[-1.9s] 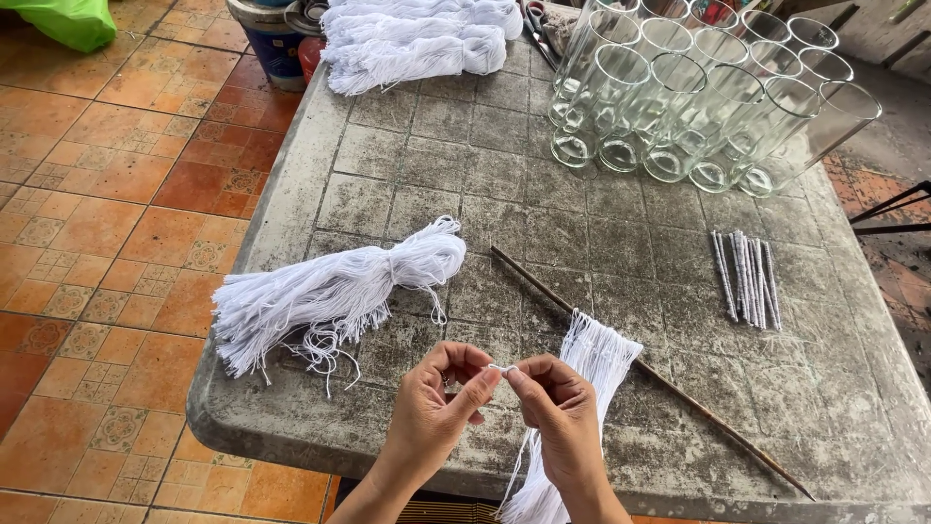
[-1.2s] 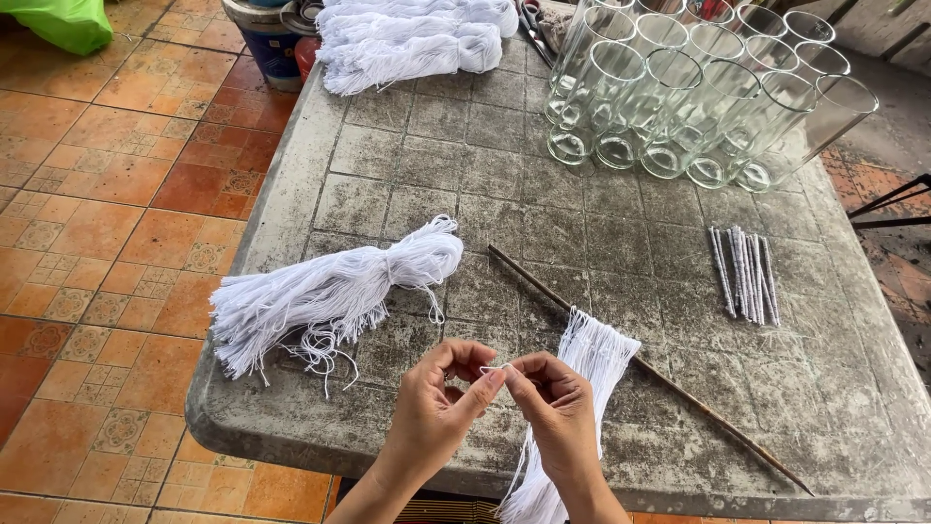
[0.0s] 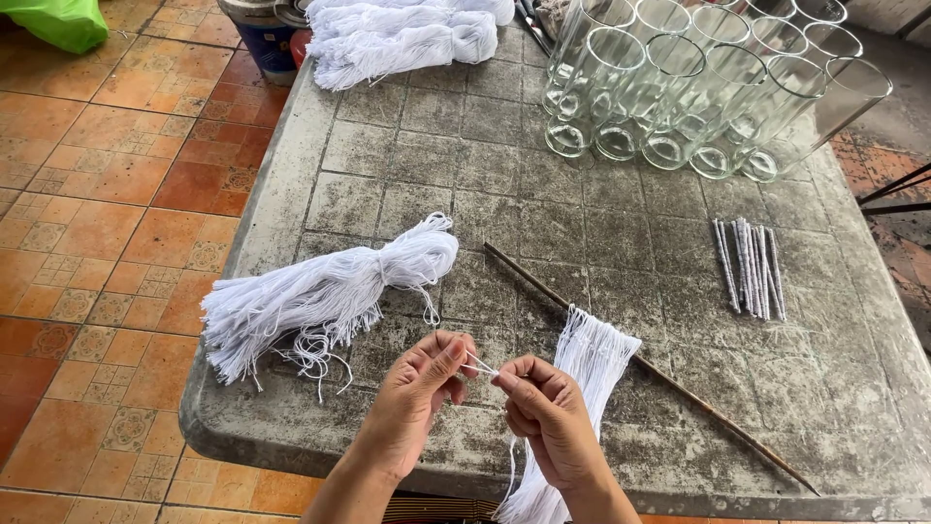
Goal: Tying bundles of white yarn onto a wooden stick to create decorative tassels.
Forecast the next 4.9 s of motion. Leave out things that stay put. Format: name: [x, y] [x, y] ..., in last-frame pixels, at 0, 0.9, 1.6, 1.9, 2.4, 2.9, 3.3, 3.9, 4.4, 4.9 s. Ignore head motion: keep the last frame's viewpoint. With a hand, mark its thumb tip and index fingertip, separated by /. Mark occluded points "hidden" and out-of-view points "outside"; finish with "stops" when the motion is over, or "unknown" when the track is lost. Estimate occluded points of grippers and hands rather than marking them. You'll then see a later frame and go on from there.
white yarn strand: [486, 370] [457, 415] [402, 375] [392, 363] [509, 386] [620, 408] [516, 407] [464, 340] [470, 366] [469, 371]
white yarn strand: hidden hidden [398, 297] [396, 312] [432, 343] [466, 372] [412, 369] [425, 324] [433, 349] [440, 356]
left hand: [462, 350]/[470, 359] [447, 398]/[475, 390] [368, 308]/[379, 295] [373, 315]/[387, 277] [446, 346]/[487, 330] [380, 376]/[386, 349] [366, 382]/[361, 372] [389, 373]/[396, 367] [426, 357]/[428, 362] [431, 356]/[433, 361]
right hand: [503, 378]/[502, 386] [440, 373]/[429, 388] [401, 325]/[418, 319] [417, 332]/[416, 333] [517, 404]/[531, 411] [616, 335]/[621, 325] [402, 384]/[407, 364] [433, 354]/[447, 351] [442, 380]/[462, 379] [444, 385]/[462, 384]

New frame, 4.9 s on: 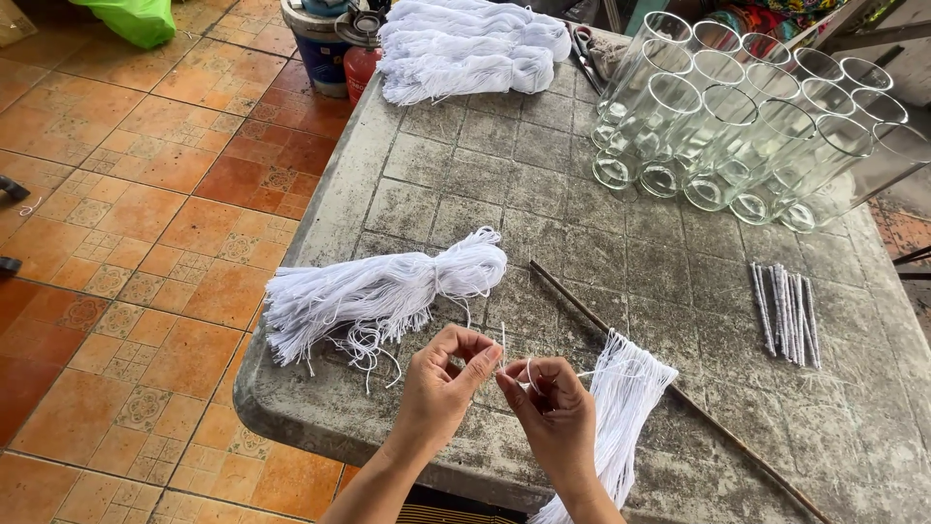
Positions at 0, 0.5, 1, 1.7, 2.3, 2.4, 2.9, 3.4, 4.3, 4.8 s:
white yarn strand: [529, 374] [555, 365] [576, 375] [549, 386] [589, 370] [627, 361] [687, 356] [578, 357] [626, 374] [627, 359]
white yarn strand: [503, 357] [518, 347] [513, 373] [518, 373] [540, 385] [541, 372] [539, 342] [551, 371] [534, 402] [578, 381]
left hand: [497, 356]/[496, 360] [511, 385]/[526, 349] [517, 378]/[513, 348] [524, 371]/[520, 377] [521, 408]/[540, 406] [489, 404]/[499, 421] [428, 355]/[434, 343] [544, 377]/[546, 363] [553, 393]/[556, 381] [585, 449]/[568, 443]
right hand: [503, 385]/[523, 385] [526, 373]/[549, 380] [540, 382]/[562, 385] [517, 398]/[545, 401] [557, 382]/[580, 391] [591, 364]/[614, 376] [665, 350]/[672, 360] [542, 392]/[536, 361] [559, 399]/[566, 390] [575, 372]/[579, 372]

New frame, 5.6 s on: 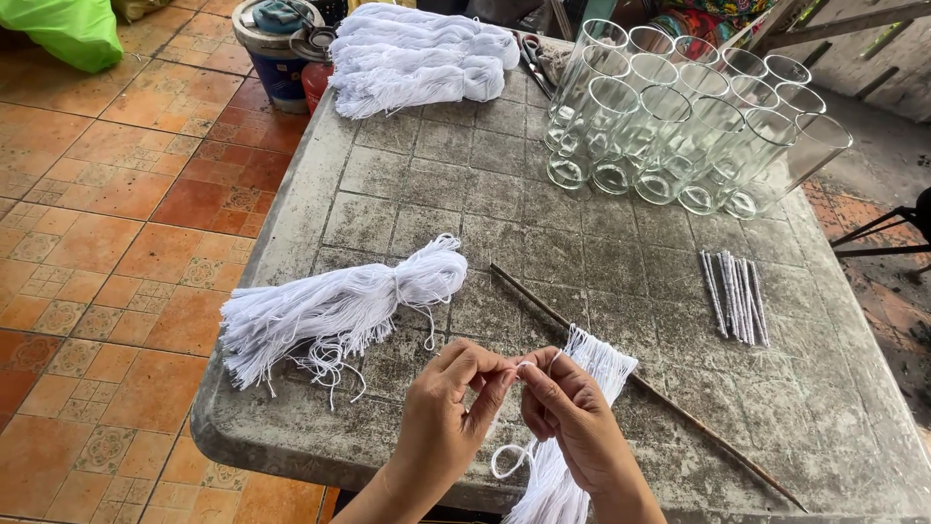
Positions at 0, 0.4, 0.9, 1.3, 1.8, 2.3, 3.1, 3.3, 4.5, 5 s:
white yarn strand: [554, 360] [548, 367] [561, 368] [545, 377] [554, 382] [563, 386] [534, 382] [536, 380] hidden hidden
white yarn strand: [519, 367] [505, 374] [512, 380] [516, 372] [504, 377] [507, 379] [500, 383] [512, 398] [488, 413] [487, 428]
left hand: [510, 375]/[504, 382] [489, 360]/[494, 377] [503, 370]/[500, 383] [507, 379]/[505, 384] [497, 372]/[484, 372] [484, 365]/[470, 356] [497, 387]/[487, 374] [485, 367]/[480, 345] [394, 290]/[399, 279] [382, 289]/[390, 281]
right hand: [525, 373]/[516, 377] [522, 375]/[528, 389] [529, 379]/[505, 390] [522, 381]/[517, 393] [516, 386]/[512, 385] [523, 389]/[518, 388] [505, 394]/[503, 401] [542, 360]/[499, 370] [435, 333]/[439, 322] [416, 329]/[419, 330]

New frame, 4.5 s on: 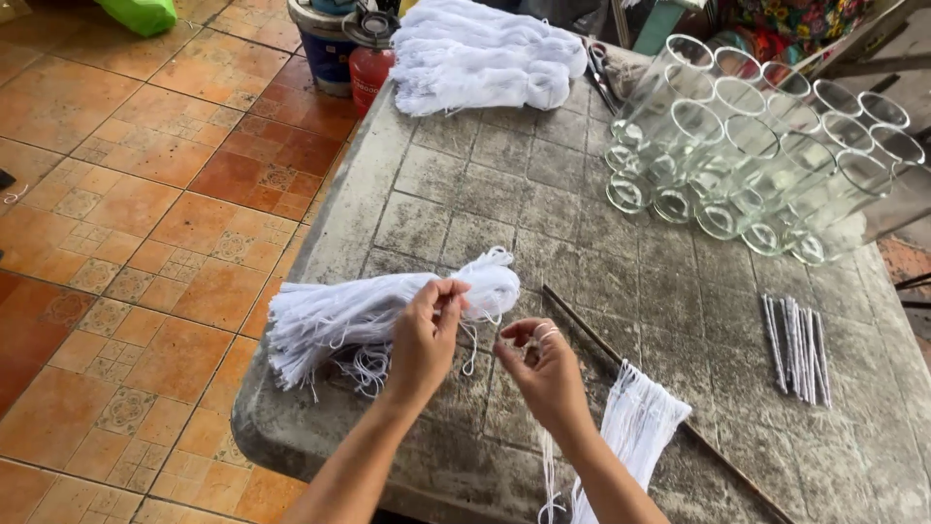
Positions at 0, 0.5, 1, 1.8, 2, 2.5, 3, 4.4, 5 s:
white yarn strand: hidden [461, 328] [490, 358] [540, 408] [513, 410] [538, 440] [579, 405] [555, 418] [596, 393]
left hand: [461, 302]/[467, 292] [448, 299]/[456, 292] [478, 318]/[488, 309] [459, 388]/[454, 378] [480, 416]/[476, 405] [529, 483]/[530, 441] [527, 481]/[526, 446] [554, 444]/[569, 422] [500, 404]/[504, 382]
right hand: [496, 351]/[500, 339] [473, 342]/[475, 343] unknown

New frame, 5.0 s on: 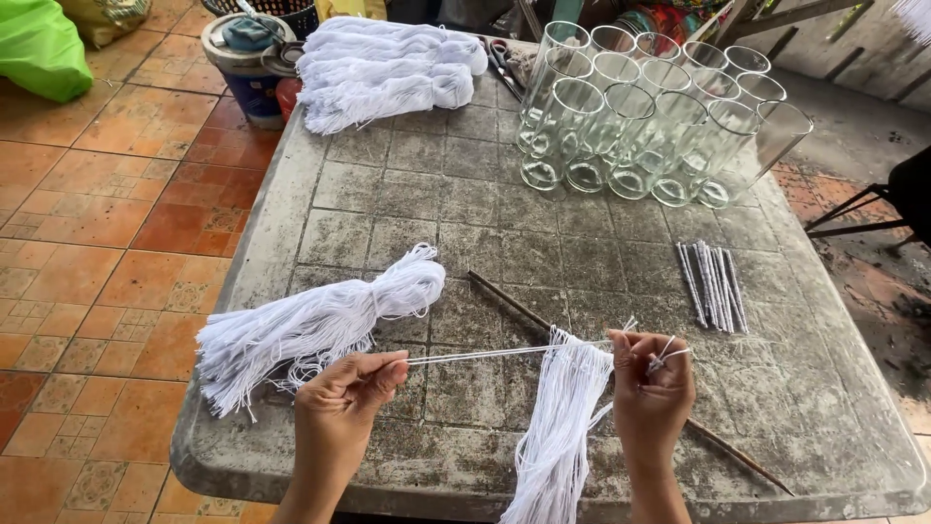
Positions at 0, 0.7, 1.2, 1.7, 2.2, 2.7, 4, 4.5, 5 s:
white yarn strand: [495, 354] [480, 377] [455, 388] [447, 454] [508, 396] [507, 382] [483, 403] [516, 404] [512, 404]
left hand: [400, 380]/[403, 360] [407, 378]/[411, 371] [460, 431]/[458, 409] [478, 422]/[465, 403] [515, 419]/[500, 405] [505, 401]/[501, 363] [509, 441]/[509, 462] [504, 396]/[499, 394] [502, 406]/[496, 406]
right hand: [614, 343]/[628, 357] [549, 374]/[554, 356] [448, 400]/[443, 392] [492, 428]/[495, 419] [518, 392]/[513, 381] [515, 399]/[515, 384] [524, 392]/[529, 393] [516, 414]/[520, 413] [519, 392]/[518, 399]

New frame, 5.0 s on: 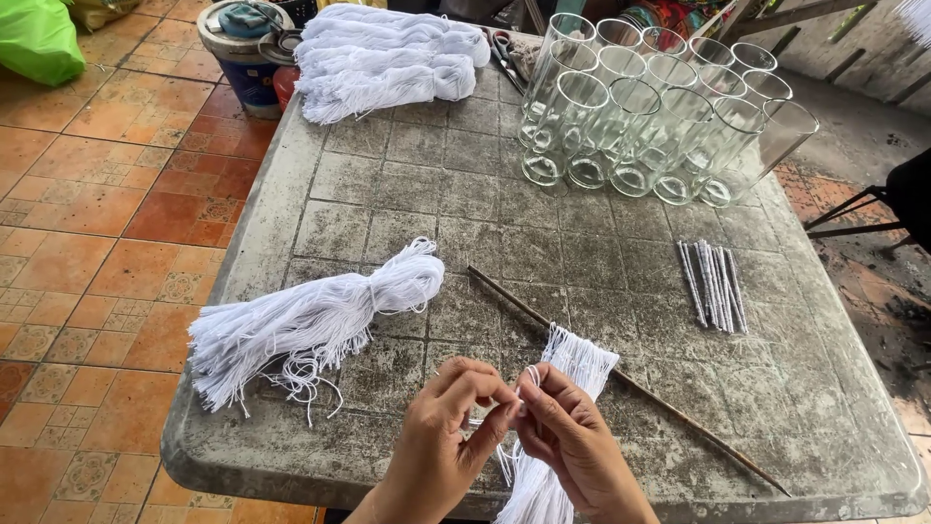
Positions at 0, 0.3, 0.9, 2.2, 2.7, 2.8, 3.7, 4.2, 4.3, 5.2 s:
white yarn strand: [518, 403] [503, 405] [500, 397] [447, 383] [419, 381] [432, 385] hidden hidden hidden hidden
white yarn strand: hidden hidden hidden hidden hidden hidden [352, 311] [469, 371] [478, 378] [505, 441]
left hand: [510, 405]/[503, 405] [485, 395]/[475, 388] [472, 379]/[460, 369] [441, 413]/[434, 414] [416, 400]/[416, 404] [424, 412]/[427, 426] [323, 315]/[338, 304] [345, 325]/[356, 300] [356, 324]/[368, 303] [495, 465]/[490, 479]
right hand: [525, 390]/[523, 397] [518, 394]/[525, 406] [519, 399]/[516, 398] [473, 341]/[424, 327] [421, 358]/[398, 334] [437, 354]/[411, 333] [365, 328]/[378, 318] [594, 463]/[612, 458] [611, 472]/[628, 463] [586, 398]/[585, 393]

